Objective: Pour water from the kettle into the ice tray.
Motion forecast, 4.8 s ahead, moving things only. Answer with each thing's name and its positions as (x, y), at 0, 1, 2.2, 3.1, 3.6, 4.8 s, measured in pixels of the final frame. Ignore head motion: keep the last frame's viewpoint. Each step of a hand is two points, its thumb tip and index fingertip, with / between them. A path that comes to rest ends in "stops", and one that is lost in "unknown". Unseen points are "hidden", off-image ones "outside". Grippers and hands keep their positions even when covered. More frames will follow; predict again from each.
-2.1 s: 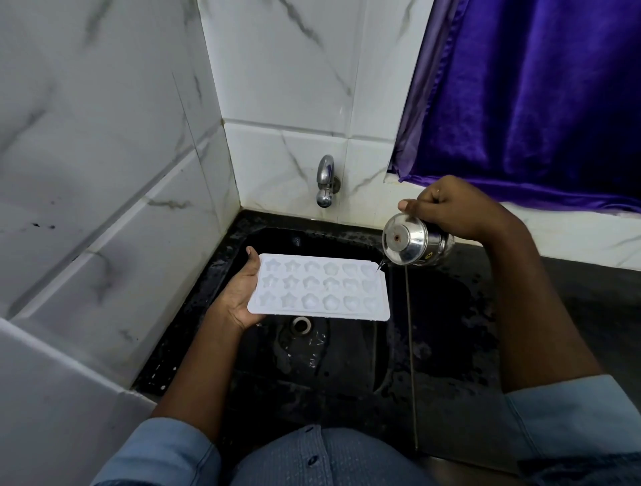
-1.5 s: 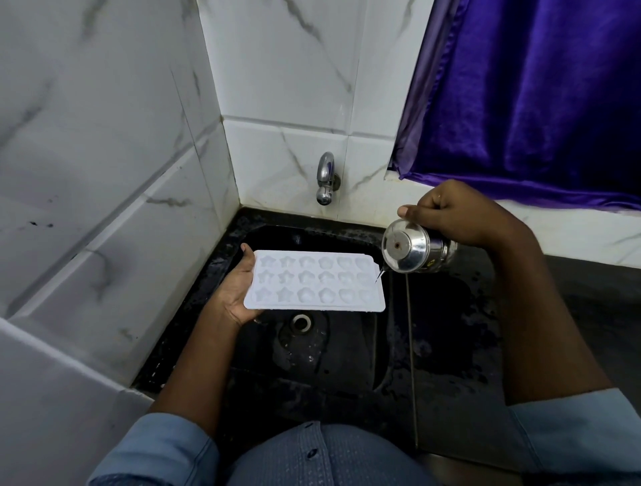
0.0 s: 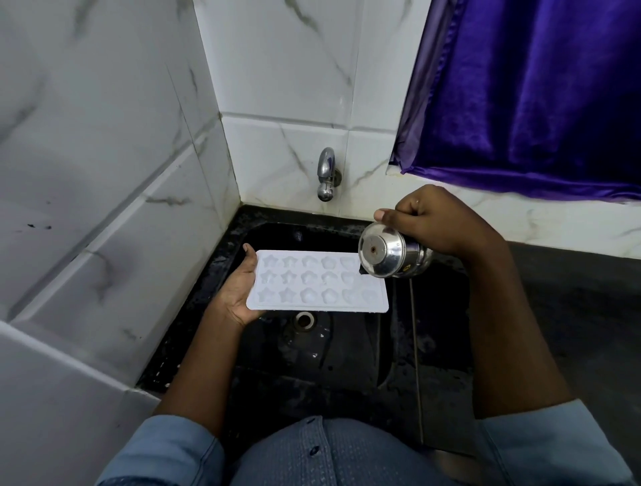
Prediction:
white ice tray: (317, 282) (319, 285) (320, 285) (320, 286) (324, 289) (330, 292)
small steel kettle: (393, 252) (392, 258) (369, 254) (369, 258) (361, 259) (350, 266)
left hand: (250, 242)/(293, 252) (253, 245)/(298, 258) (256, 245)/(301, 259) (254, 248)/(297, 260) (256, 248)/(298, 261) (263, 252)/(307, 267)
right hand: (377, 214)/(419, 234) (375, 221)/(417, 242) (347, 216)/(392, 231) (348, 222)/(395, 235) (339, 222)/(385, 235) (326, 235)/(368, 246)

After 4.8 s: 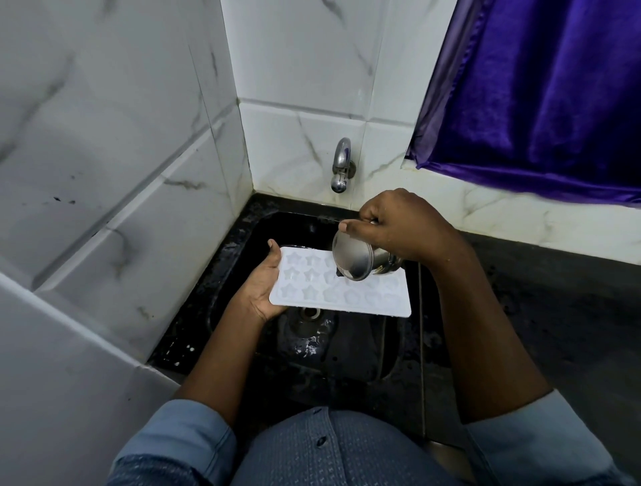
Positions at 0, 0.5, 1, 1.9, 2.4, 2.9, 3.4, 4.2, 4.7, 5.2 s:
white ice tray: (340, 283) (342, 283) (346, 282) (349, 280) (349, 280) (348, 281) (347, 281) (344, 279) (341, 279) (355, 278)
small steel kettle: (365, 256) (367, 256) (348, 250) (349, 246) (330, 244) (325, 242) (324, 242) (345, 238) (425, 240) (474, 265)
left hand: (277, 239)/(319, 257) (277, 240)/(319, 257) (285, 236)/(330, 254) (289, 235)/(336, 254) (286, 234)/(329, 246) (286, 237)/(323, 248) (284, 236)/(321, 246) (282, 235)/(323, 252) (279, 240)/(321, 255) (296, 237)/(338, 252)
right hand: (343, 224)/(383, 237) (346, 224)/(389, 236) (326, 217)/(370, 231) (327, 211)/(370, 224) (304, 210)/(344, 223) (296, 209)/(337, 221) (294, 209)/(334, 222) (336, 201)/(374, 223) (453, 216)/(453, 235) (503, 263)/(493, 275)

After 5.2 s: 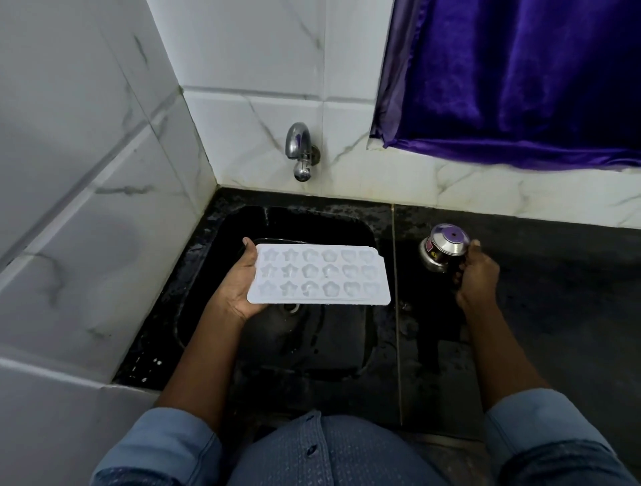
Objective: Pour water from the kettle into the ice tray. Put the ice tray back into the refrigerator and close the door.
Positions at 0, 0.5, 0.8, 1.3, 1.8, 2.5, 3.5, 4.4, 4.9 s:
white ice tray: (319, 275) (338, 270) (346, 270) (356, 276) (341, 275) (312, 275) (245, 355) outside outside
left hand: (251, 237)/(297, 250) (272, 232)/(318, 245) (282, 233)/(326, 247) (288, 240)/(334, 254) (270, 237)/(315, 250) (231, 241)/(284, 254) (117, 377)/(200, 355) outside unknown
right hand: (474, 243)/(464, 257) (461, 247)/(450, 257) (455, 240)/(450, 256) (471, 237)/(469, 250) (397, 238)/(373, 255) (368, 228)/(350, 250) (283, 268)/(273, 300) outside outside

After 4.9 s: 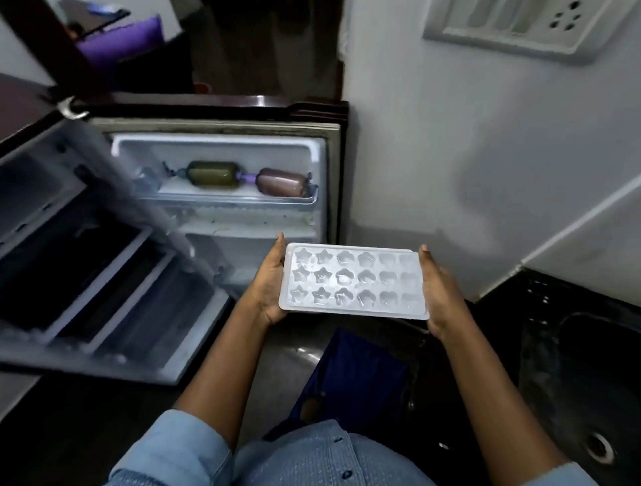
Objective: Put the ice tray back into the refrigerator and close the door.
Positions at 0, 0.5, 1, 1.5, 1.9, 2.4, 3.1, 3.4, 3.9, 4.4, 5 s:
white ice tray: (354, 281) (237, 301) (127, 311) (54, 307) (33, 279) (28, 265) (6, 246) outside outside outside outside
left hand: (284, 234)/(328, 259) (151, 290)/(211, 291) (48, 333)/(102, 316) outside/(30, 338) outside/(2, 324) outside outside outside outside outside outside
right hand: (421, 243)/(401, 256) (292, 242)/(284, 257) (190, 253)/(192, 263) (115, 252)/(113, 253) (82, 233)/(80, 233) (80, 222)/(77, 225) (57, 200)/(47, 206) (42, 191)/(34, 194) (33, 185)/(26, 184) (42, 200)/(34, 188) (35, 197)/(42, 196)

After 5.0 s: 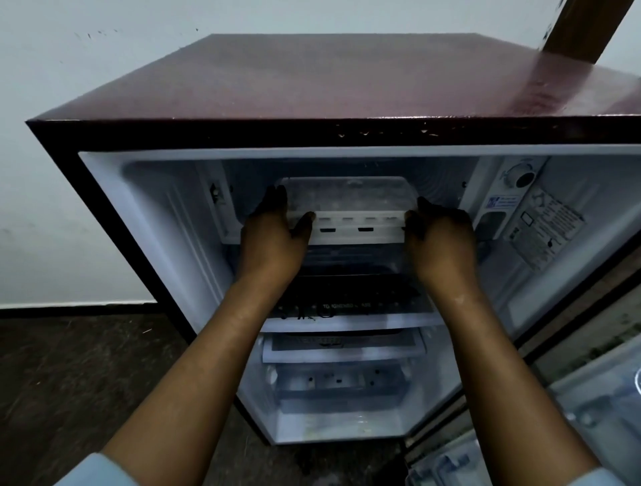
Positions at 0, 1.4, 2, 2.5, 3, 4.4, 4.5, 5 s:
maroon refrigerator door: (591, 421) (591, 421) (591, 421) (591, 421) outside outside outside outside
left hand: (310, 210)/(277, 180) (318, 307)/(302, 266) (551, 393)/(549, 282) unknown
right hand: (415, 210)/(417, 212) (409, 307)/(421, 270) outside unknown

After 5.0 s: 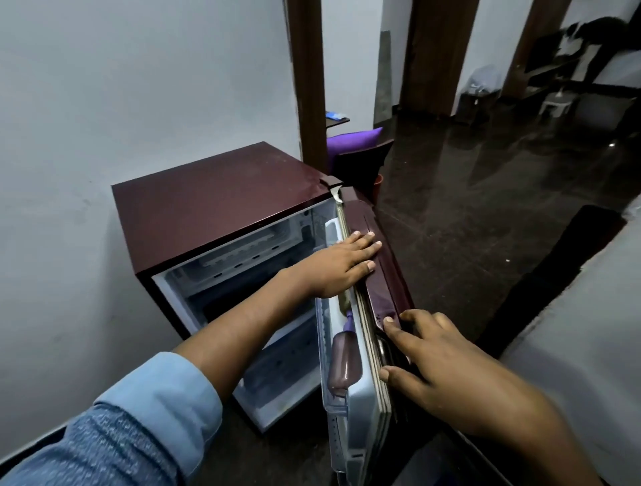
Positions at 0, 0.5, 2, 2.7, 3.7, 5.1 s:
maroon refrigerator door: (363, 336) (334, 327) (290, 289) (286, 299) (280, 289) (281, 295)
left hand: (370, 262)/(376, 238) (338, 266)/(341, 254) (181, 226)/(183, 210) (192, 231)/(191, 214) (192, 231)/(190, 213) (199, 242)/(177, 233)
right hand: (377, 360)/(380, 303) (326, 361)/(319, 302) (214, 338)/(223, 298) (228, 339)/(234, 370) (191, 320)/(204, 352) (207, 236)/(212, 221)

